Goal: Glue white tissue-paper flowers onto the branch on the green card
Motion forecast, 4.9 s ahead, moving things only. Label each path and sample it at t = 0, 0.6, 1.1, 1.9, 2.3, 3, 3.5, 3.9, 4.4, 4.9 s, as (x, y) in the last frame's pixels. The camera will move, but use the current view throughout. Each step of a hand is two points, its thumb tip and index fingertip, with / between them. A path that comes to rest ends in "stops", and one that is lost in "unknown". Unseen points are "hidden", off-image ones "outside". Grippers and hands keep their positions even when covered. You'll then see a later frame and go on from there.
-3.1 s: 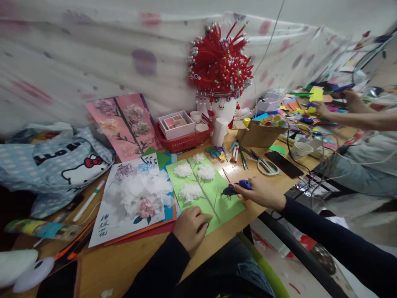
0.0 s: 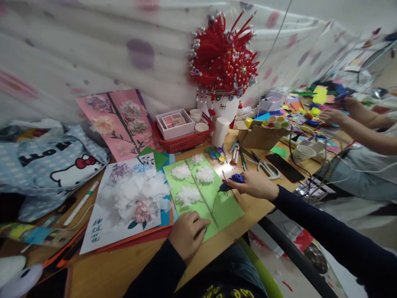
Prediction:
blue hot glue gun: (234, 180) (235, 177) (236, 181) (232, 180) (230, 180) (228, 181) (227, 186) (229, 187) (230, 187) (233, 187)
right hand: (224, 180)/(245, 193) (224, 178)/(245, 187) (227, 180)/(249, 189) (222, 181)/(242, 189) (220, 180)/(241, 189) (216, 182)/(236, 189) (217, 186)/(236, 193) (217, 187)/(235, 196) (220, 187)/(240, 198) (221, 188)/(240, 199)

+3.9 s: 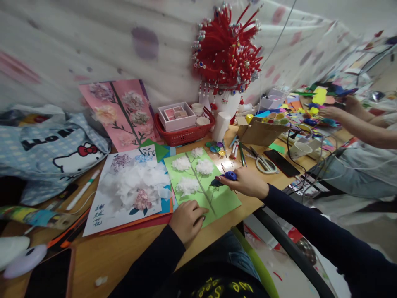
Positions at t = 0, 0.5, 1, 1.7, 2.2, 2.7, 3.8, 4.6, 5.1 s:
blue hot glue gun: (227, 177) (228, 177) (230, 178) (236, 177) (232, 181) (236, 179) (240, 177) (236, 176) (239, 176)
right hand: (216, 177)/(232, 186) (219, 177)/(237, 188) (219, 178)/(237, 189) (223, 178)/(238, 190) (222, 180)/(238, 192) (223, 179)/(241, 193) (229, 177)/(244, 191) (228, 175)/(242, 187) (229, 175)/(247, 187)

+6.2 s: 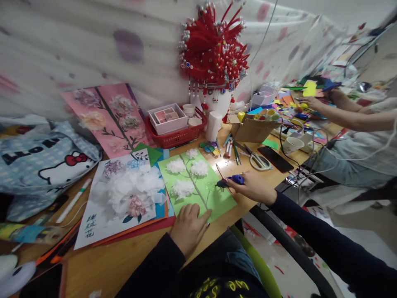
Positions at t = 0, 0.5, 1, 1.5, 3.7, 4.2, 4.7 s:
blue hot glue gun: (234, 180) (237, 177) (235, 172) (233, 172) (250, 180) stops
left hand: (205, 222)/(210, 210) (232, 231)/(230, 211) (230, 230)/(229, 212) (229, 230)/(231, 212) unknown
right hand: (224, 178)/(244, 190) (226, 176)/(242, 190) (225, 171)/(239, 185) (220, 174)/(237, 186) (250, 178)/(245, 189) (246, 182)/(240, 190) (247, 180)/(241, 191)

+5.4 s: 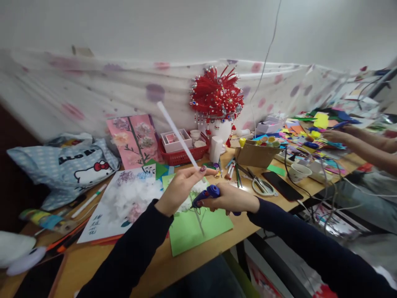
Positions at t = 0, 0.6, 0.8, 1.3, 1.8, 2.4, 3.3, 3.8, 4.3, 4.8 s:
blue hot glue gun: (208, 195) (206, 198) (205, 198) (206, 195) (202, 186) (216, 189) (211, 193) (214, 196) stops
long translucent glue stick: (178, 135) (200, 135) (202, 137) (220, 138) (216, 138) (237, 162) (241, 165) (248, 174) (249, 174) (246, 168)
left hand: (206, 167)/(213, 176) (218, 181)/(214, 194) (218, 180)/(213, 192) (213, 176)/(212, 182) (212, 163)/(211, 164) (185, 222)/(190, 221) (191, 232)/(196, 231) (189, 232)/(197, 228) (189, 232)/(198, 227) (190, 199)/(196, 194)
right hand: (198, 204)/(205, 208) (197, 222)/(211, 216) (195, 223)/(209, 214) (194, 212)/(206, 205) (195, 200)/(208, 198) (206, 195)/(224, 203) (202, 199)/(218, 205) (205, 201)/(223, 211) stops

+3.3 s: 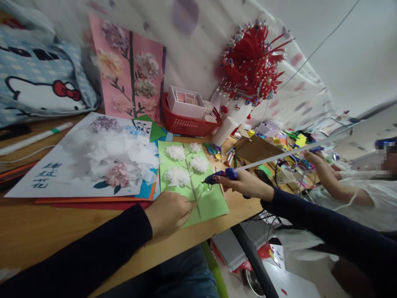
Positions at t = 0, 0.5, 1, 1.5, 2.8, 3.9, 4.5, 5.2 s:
blue hot glue gun: (223, 175) (226, 179) (226, 181) (228, 179) (229, 175) (226, 180) (231, 183) (236, 185)
long translucent glue stick: (280, 156) (283, 167) (283, 168) (287, 161) (286, 147) (285, 161) (292, 170) (298, 176)
left hand: (188, 210)/(192, 209) (186, 209)/(193, 207) (185, 209)/(194, 206) (207, 176)/(213, 172) (247, 159)/(242, 155) (187, 205)/(179, 211) stops
right hand: (215, 179)/(225, 189) (217, 182)/(229, 196) (218, 183)/(230, 197) (220, 183)/(232, 196) (219, 179)/(230, 191) (217, 182)/(231, 196) (223, 187)/(236, 201) (228, 188)/(234, 198)

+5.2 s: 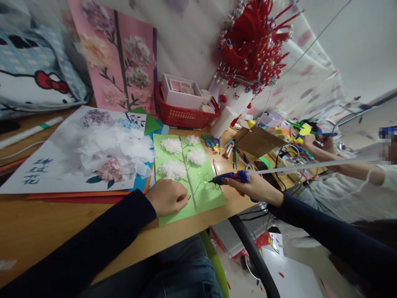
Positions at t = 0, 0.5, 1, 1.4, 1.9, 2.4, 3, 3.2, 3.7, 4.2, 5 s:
blue hot glue gun: (233, 177) (233, 174) (236, 175) (228, 172) (225, 175) (223, 175) (227, 177) (228, 178) (232, 177) (234, 177) (240, 176)
long translucent glue stick: (298, 167) (303, 157) (299, 152) (294, 155) (290, 157) (287, 156) (293, 164) (294, 165) (298, 167) (301, 166) (304, 167)
left hand: (184, 196)/(174, 204) (274, 167)/(268, 173) (268, 174)/(259, 166) (193, 197)/(178, 199) (187, 199)/(171, 200) (185, 199)/(171, 201) (186, 198)/(171, 201) (185, 199)/(171, 201) (185, 199)/(171, 201) (185, 199)/(170, 201) (249, 165)/(248, 162)
right hand: (224, 181)/(231, 190) (221, 178)/(235, 189) (224, 181)/(231, 187) (219, 176)/(233, 188) (215, 179)/(227, 190) (214, 180)/(219, 187) (219, 181)/(227, 192) (220, 183)/(219, 186) (223, 181)/(224, 186) (226, 180)/(228, 187) (225, 179)/(237, 191)

